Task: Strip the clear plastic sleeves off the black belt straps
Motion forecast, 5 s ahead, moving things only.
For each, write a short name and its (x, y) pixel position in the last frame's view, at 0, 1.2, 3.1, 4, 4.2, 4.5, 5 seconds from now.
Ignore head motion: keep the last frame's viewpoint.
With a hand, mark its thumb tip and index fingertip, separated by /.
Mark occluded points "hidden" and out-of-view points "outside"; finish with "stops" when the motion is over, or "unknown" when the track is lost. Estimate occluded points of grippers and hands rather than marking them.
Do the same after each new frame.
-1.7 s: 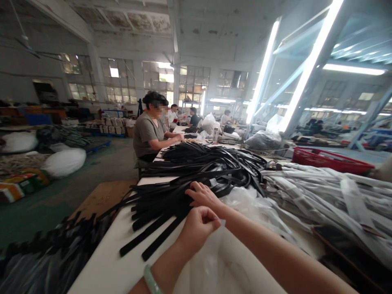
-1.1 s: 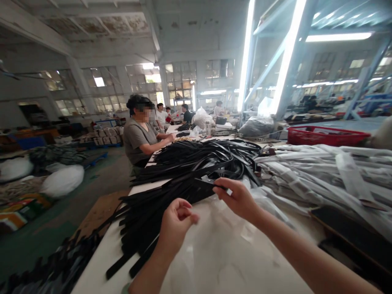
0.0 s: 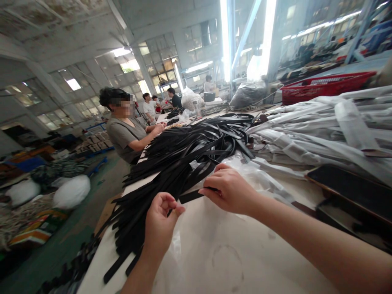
black belt strap: (191, 197) (199, 215) (202, 219) (204, 202) (202, 207) stops
clear plastic sleeve: (176, 243) (173, 262) (169, 293) (193, 222) (193, 223) (195, 220) (195, 220)
left hand: (183, 204)/(172, 202) (195, 221)/(188, 201) (198, 228)/(199, 244) (196, 214)/(195, 200) (196, 215)/(196, 199) (195, 218)/(197, 200) (194, 219)/(199, 202)
right hand: (201, 190)/(212, 197) (203, 201)/(208, 203) unknown

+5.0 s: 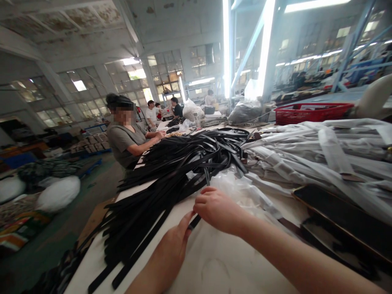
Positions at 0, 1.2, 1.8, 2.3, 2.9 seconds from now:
black belt strap: (197, 220) (195, 206) (193, 210) (196, 215) (171, 273)
clear plastic sleeve: (189, 230) (178, 259) (170, 282) outside outside
left hand: (188, 229)/(194, 212) (188, 223)/(195, 238) (189, 229)/(188, 252) (190, 230)/(189, 254) (186, 219)/(187, 242)
right hand: (197, 212)/(198, 217) (196, 188)/(204, 195) (194, 194)/(190, 201) (195, 191)/(195, 198) (182, 216)/(189, 233)

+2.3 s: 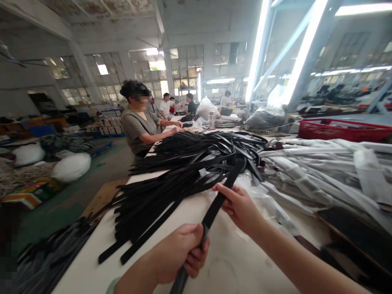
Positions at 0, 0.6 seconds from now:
black belt strap: (213, 211) (183, 260)
clear plastic sleeve: (181, 279) outside
left hand: (208, 223)/(202, 247) (202, 212)/(200, 234)
right hand: (215, 187)/(212, 193) (200, 209)/(202, 227)

